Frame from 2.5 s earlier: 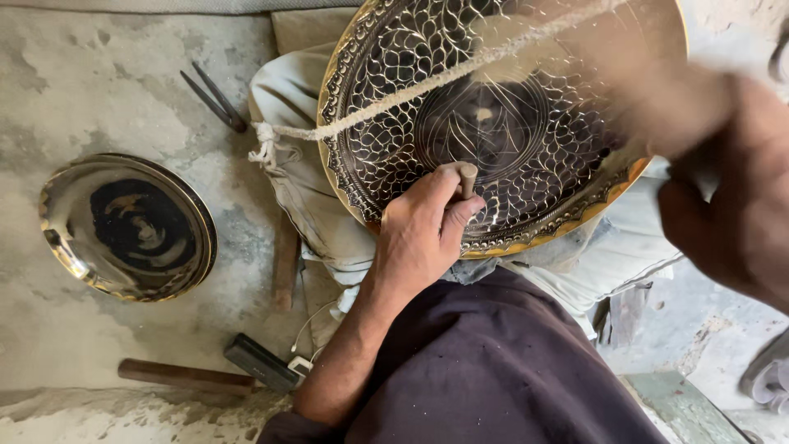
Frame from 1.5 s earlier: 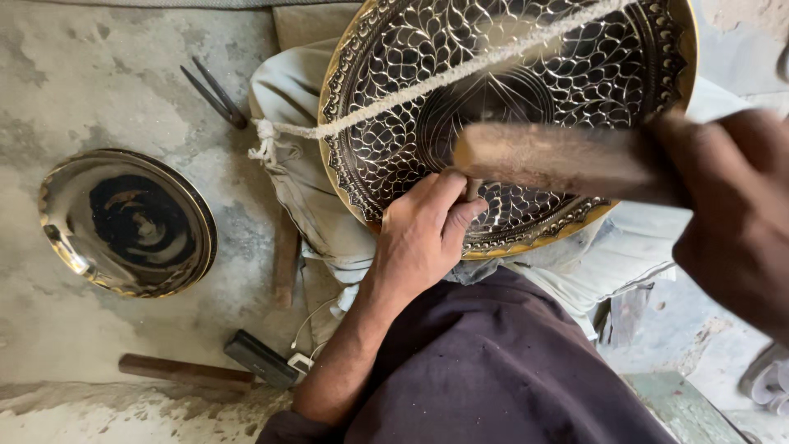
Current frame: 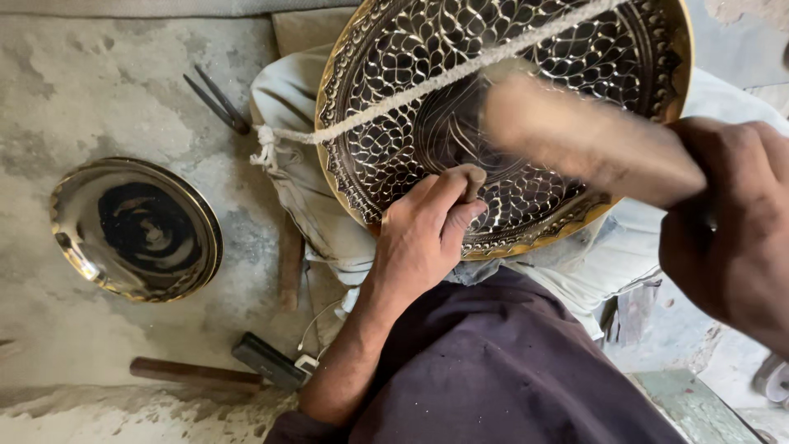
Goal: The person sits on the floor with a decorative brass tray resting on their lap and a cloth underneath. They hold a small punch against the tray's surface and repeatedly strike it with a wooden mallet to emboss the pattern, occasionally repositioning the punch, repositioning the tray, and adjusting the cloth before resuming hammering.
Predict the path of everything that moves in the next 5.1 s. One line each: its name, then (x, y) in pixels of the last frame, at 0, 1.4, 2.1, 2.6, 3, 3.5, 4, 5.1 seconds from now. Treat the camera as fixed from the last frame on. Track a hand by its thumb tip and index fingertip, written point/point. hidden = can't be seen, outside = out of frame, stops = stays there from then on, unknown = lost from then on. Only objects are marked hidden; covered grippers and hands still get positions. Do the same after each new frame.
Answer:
wooden mallet stick: (616, 148) (602, 142) (627, 124) (708, 83) (619, 143) (588, 175) (590, 157) (717, 109)
left hand: (479, 202)/(472, 178) (474, 205)/(470, 178) (478, 199)/(472, 171) (478, 198)/(474, 168) (478, 197)/(477, 168) (476, 205)/(473, 178) (476, 202)/(468, 177) (474, 196)/(474, 161)
right hand: (688, 193)/(670, 132) (701, 167)/(659, 100) (683, 174)/(651, 107) (671, 167)/(630, 125) (713, 172)/(678, 109) (688, 202)/(656, 142) (678, 158)/(626, 132) (680, 162)/(630, 141)

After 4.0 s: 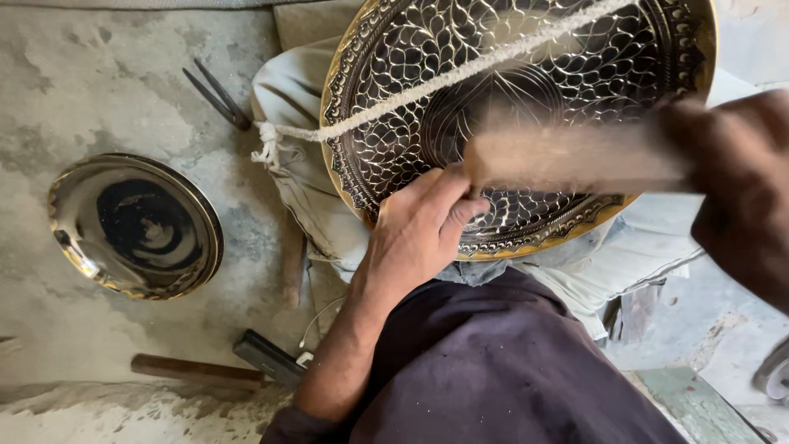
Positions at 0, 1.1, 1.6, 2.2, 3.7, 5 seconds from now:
wooden mallet stick: (604, 158) (741, 109) (706, 124) (624, 154) (761, 228) outside
small metal punch: (473, 190) (480, 181) (480, 181) (478, 181) hidden (336, 263)
left hand: (485, 203)/(477, 177) (483, 197)/(484, 161) (483, 198)/(485, 162) (483, 199)/(481, 161) (351, 257)/(350, 233) (384, 268)/(355, 253)
right hand: (696, 159)/(642, 132) (700, 165)/(648, 142) (703, 177)/(653, 142) (709, 184)/(660, 138) (710, 219)/(736, 204) (736, 250)/(748, 248)

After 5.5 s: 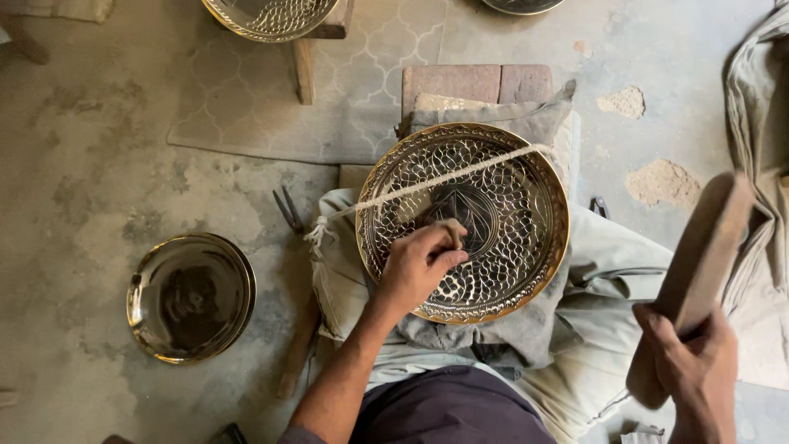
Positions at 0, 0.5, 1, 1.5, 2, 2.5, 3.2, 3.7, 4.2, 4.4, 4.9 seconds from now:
wooden mallet stick: (693, 284) (570, 198) (543, 206) (548, 220) (558, 211) (551, 207) (638, 127) (585, 182) (572, 204) (551, 220) (579, 219)
left hand: (465, 256)/(462, 236) (463, 250)/(453, 239) (464, 250)/(457, 232) (466, 250)/(460, 232) (467, 249)/(459, 230) (467, 250)/(461, 222) (466, 250)/(462, 226) (464, 251)/(460, 226) (465, 250)/(460, 229) (464, 251)/(459, 230) (453, 248)/(447, 227)
right hand: (645, 309)/(661, 304) (590, 233)/(593, 174) (589, 226)/(577, 176) (595, 240)/(582, 182) (606, 236)/(591, 193) (601, 225)/(588, 188) (585, 208)/(619, 160) (595, 212)/(598, 164) (599, 236)/(589, 193) (600, 250)/(587, 201) (613, 248)/(608, 203)

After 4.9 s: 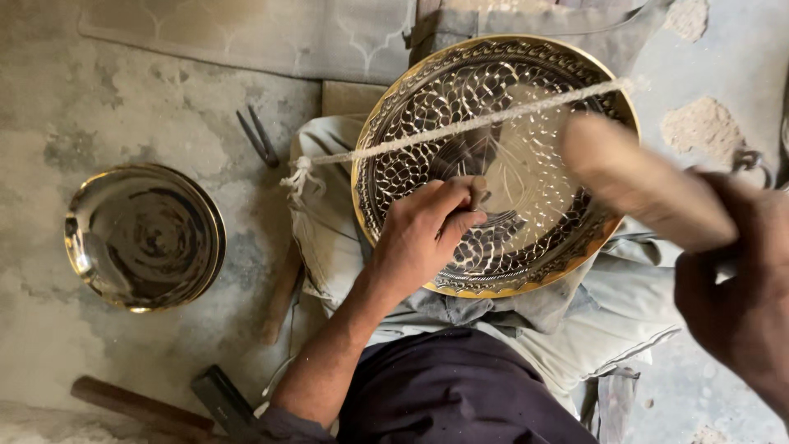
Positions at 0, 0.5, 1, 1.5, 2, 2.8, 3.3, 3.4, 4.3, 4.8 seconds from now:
wooden mallet stick: (660, 191) (593, 176) (634, 161) (659, 156) (592, 217) (622, 161) (615, 161) (695, 160) (676, 174) (577, 195)
left hand: (482, 215)/(479, 188) (483, 225)/(478, 197) (482, 223)/(481, 191) (482, 224)/(481, 194) (479, 224)/(483, 192) (472, 220)/(469, 188) stops
right hand: (701, 235)/(710, 175) (672, 222)/(677, 165) (644, 215)/(659, 165) (656, 233)/(683, 163) (665, 262)/(653, 201) (655, 222)/(652, 170) (646, 213)/(641, 170) (643, 216)/(640, 174) (653, 219)/(631, 178) (650, 235)/(638, 184)

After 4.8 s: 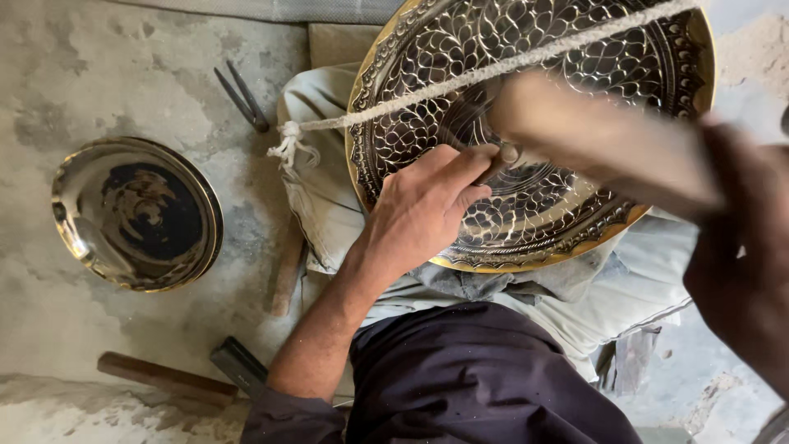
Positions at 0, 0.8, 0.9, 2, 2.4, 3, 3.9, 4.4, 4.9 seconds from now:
engraved brass tray: (526, 115) (526, 115) (526, 115) (566, 149) (580, 139) (555, 134) (555, 127) stops
wooden mallet stick: (629, 150) (744, 132) (688, 163) (740, 327) (712, 324) (726, 229) outside (776, 252) outside
small metal punch: (498, 163) (502, 162) (502, 162) (409, 209) (414, 200) (353, 183) (293, 223) (316, 202) (524, 203)
white rope: (483, 74) (483, 74) (483, 74) (572, 95) (584, 125) (536, 97) (552, 89) stops
left hand: (490, 191)/(494, 154) (489, 192)/(500, 146) (489, 192)/(498, 148) (444, 173)/(408, 196) (437, 197)/(423, 198) (377, 180)/(361, 163) (315, 199)/(297, 198) (339, 214)/(330, 197) (549, 223)/(533, 201)
right hand: (723, 199)/(718, 135) (700, 224)/(680, 186) (700, 226)/(681, 186) (666, 334)/(694, 326) (657, 331)/(699, 317) (652, 250)/(707, 232) (738, 277)/(778, 274) (717, 260)/(746, 255) (761, 265)/(780, 239)

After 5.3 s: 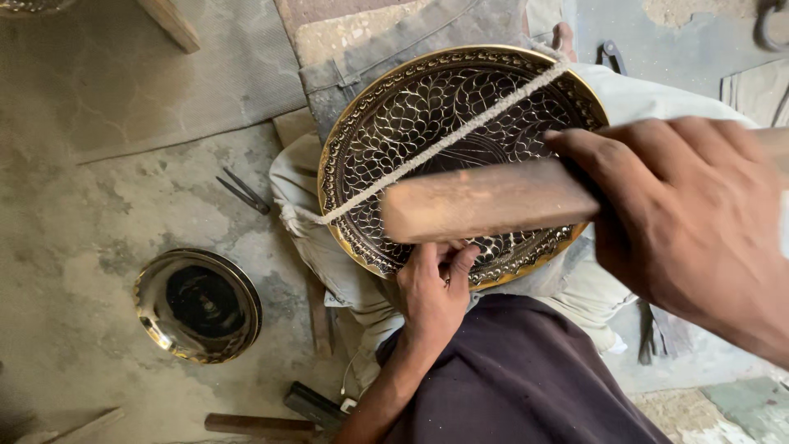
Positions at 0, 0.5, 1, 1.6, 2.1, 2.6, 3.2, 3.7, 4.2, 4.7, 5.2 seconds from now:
wooden mallet stick: (530, 195) (503, 195) (500, 190) (493, 207) (494, 180) (504, 185) (613, 219) (506, 156) (505, 201) (511, 197) (521, 209)
small metal punch: (446, 250) (447, 249) (444, 236) (443, 235) (442, 234) (443, 233) (454, 230) (442, 237) (443, 242) hidden hidden
left hand: (477, 246)/(456, 241) (474, 245)/(454, 244) (470, 244)/(451, 241) (467, 243)/(451, 240) (468, 241)/(448, 240) (466, 241)/(449, 234) (467, 239)/(455, 225) (464, 247)/(445, 244) (460, 248)/(445, 242) (460, 244)/(443, 235) (457, 245)/(443, 227)
right hand: (611, 206)/(569, 136) (569, 211)/(556, 139) (573, 208)/(534, 136) (561, 205)/(532, 147) (576, 198)/(549, 136) (591, 199)/(562, 144) (689, 235)/(640, 178) (597, 199)/(540, 151) (599, 208)/(546, 156) (597, 205)/(561, 154) (601, 207)/(557, 154)

